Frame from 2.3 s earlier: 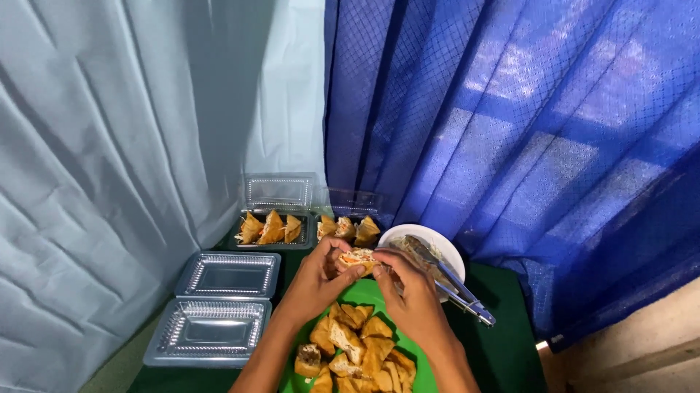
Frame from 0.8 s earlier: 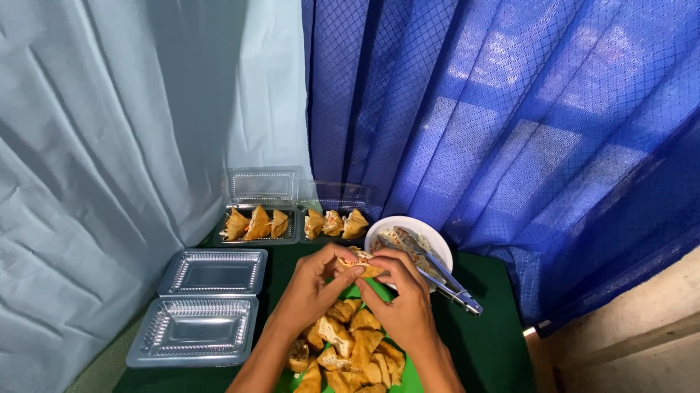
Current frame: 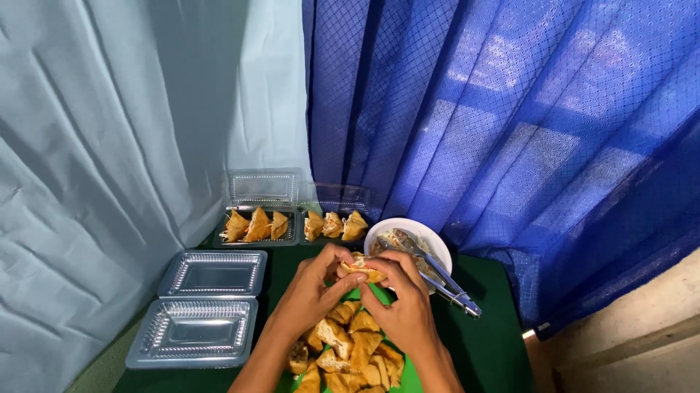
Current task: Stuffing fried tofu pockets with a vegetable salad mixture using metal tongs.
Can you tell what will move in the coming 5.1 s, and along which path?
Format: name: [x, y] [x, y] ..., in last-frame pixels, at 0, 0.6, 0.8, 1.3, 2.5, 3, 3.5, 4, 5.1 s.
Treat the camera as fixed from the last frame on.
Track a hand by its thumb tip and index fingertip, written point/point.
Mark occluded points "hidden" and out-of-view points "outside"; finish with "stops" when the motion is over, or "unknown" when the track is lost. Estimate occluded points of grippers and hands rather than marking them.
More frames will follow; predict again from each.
left hand: [362, 277]/[352, 270] [363, 279]/[362, 273] [362, 279]/[360, 267] [361, 278]/[362, 272] [355, 279]/[349, 243] [358, 281]/[366, 272] [359, 282]/[357, 242] [360, 281]/[360, 256] [358, 282]/[360, 264]
right hand: [364, 285]/[365, 264] [366, 284]/[361, 266] [365, 284]/[360, 265] [365, 285]/[364, 264] [369, 281]/[376, 252] [369, 282]/[376, 254] [385, 267]/[390, 249] [366, 284]/[373, 253] [369, 280]/[372, 255]

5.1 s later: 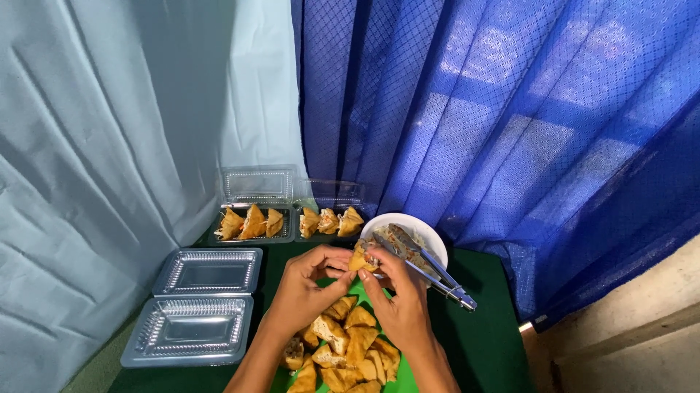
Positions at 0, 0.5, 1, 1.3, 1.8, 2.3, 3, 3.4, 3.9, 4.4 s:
stuffed fried tofu pocket: [363, 257] [359, 259] [353, 257] [345, 252] [348, 254] [343, 250] [336, 248] [336, 248] [334, 248] [326, 245]
metal tongs: [429, 266] [429, 266] [429, 266] [418, 259] [420, 237] [394, 219] [420, 205] [413, 208] [419, 205] [422, 201]
left hand: [354, 277]/[355, 259] [357, 285]/[344, 231] [353, 279]/[342, 229] [346, 274]/[335, 228] [352, 277]/[335, 233] [347, 272]/[330, 230] [340, 267]/[327, 227] [340, 267]/[329, 228] [338, 266]/[326, 227] [333, 261]/[313, 227]
right hand: [364, 275]/[367, 250] [367, 279]/[362, 262] [368, 279]/[367, 247] [425, 287]/[438, 254] [414, 241]/[440, 224] [383, 228]/[396, 205] [413, 204]/[427, 194] [406, 205]/[418, 205] [416, 203]/[425, 194] [421, 194]/[435, 188]

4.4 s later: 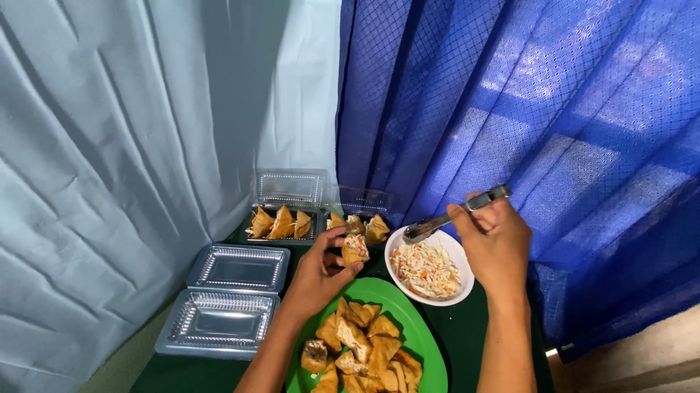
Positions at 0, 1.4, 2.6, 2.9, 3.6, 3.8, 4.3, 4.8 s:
metal tongs: [456, 214] [441, 215] [431, 217] [427, 218] [418, 218] [417, 218] [423, 214] [451, 217]
left hand: [360, 266]/[342, 231] [358, 264]/[341, 226] [355, 265]/[343, 230] [355, 262]/[349, 233] [359, 265]/[350, 234] [358, 267]/[347, 234] [356, 264]/[345, 228] [341, 255]/[343, 226]
right hand: [455, 207]/[468, 202] [461, 200]/[466, 202] [447, 202]/[454, 205] [442, 204]/[451, 205] [423, 209]/[436, 202] [418, 212]/[432, 204] [433, 205]/[446, 198] [460, 206]/[477, 203]

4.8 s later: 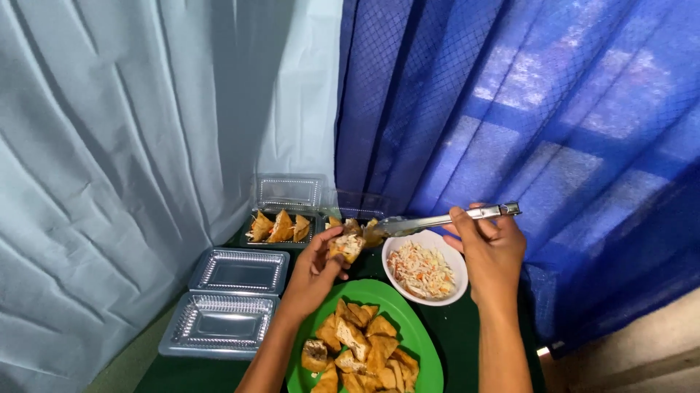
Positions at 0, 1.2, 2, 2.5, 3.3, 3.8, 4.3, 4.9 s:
stuffed fried tofu pocket: [346, 249] [359, 265] stops
metal tongs: [445, 219] [466, 245] [458, 252] [465, 248] [455, 254] [471, 240] [469, 241] [454, 247]
left hand: [340, 258]/[341, 229] [345, 275]/[357, 259] stops
right hand: [453, 209]/[469, 207] [469, 236]/[486, 233] [454, 257]/[458, 233] [461, 249]/[470, 229] [451, 267]/[449, 239] [471, 241]/[480, 224] [466, 239]/[482, 226] [453, 249]/[460, 228]

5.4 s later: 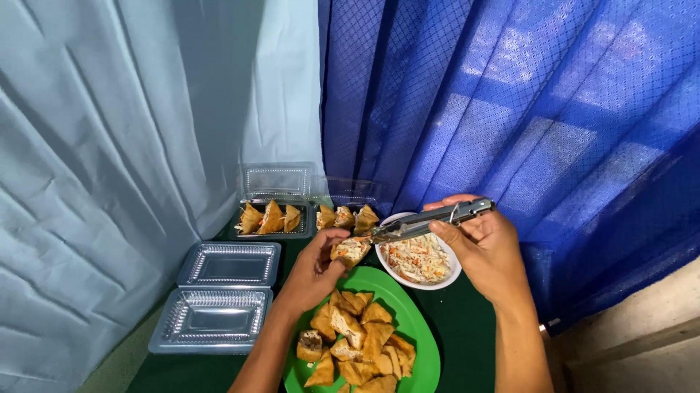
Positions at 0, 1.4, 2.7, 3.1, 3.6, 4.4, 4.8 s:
metal tongs: [431, 221] [411, 219] [405, 227] [407, 227] [409, 222] [404, 228] [410, 226]
left hand: [338, 262]/[348, 238] [354, 274]/[345, 238] [350, 266]/[338, 223] [350, 267]/[341, 226] [350, 267]/[341, 227] [355, 263]/[346, 222] [353, 263]/[342, 221]
right hand: [429, 226]/[440, 203] [426, 212]/[437, 202] [424, 210]/[433, 221] [423, 212]/[431, 217] [431, 209]/[436, 210] [425, 212]/[431, 214] [431, 208]/[435, 211]

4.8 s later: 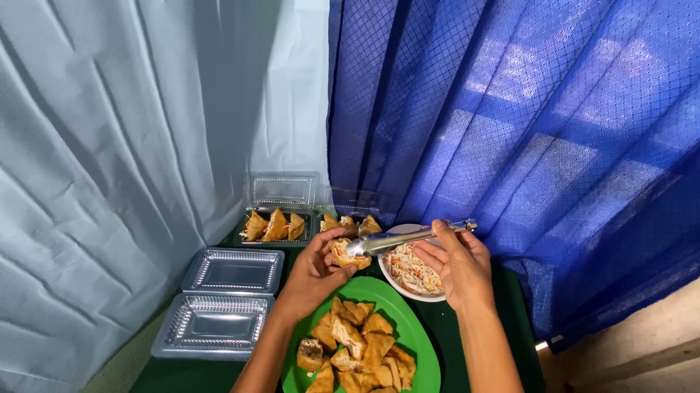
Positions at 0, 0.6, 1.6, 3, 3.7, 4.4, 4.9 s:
metal tongs: [411, 237] [407, 240] [411, 236] [397, 242] [411, 233] [407, 238] [479, 231]
left hand: [355, 272]/[344, 230] [355, 275]/[346, 236] [352, 274]/[344, 241] [358, 274]/[355, 239] stops
right hand: [432, 220]/[437, 223] [427, 226]/[434, 226] [431, 222]/[437, 224] [419, 227]/[422, 232] [437, 220]/[445, 231] [429, 223]/[433, 228] [488, 219]/[504, 216]

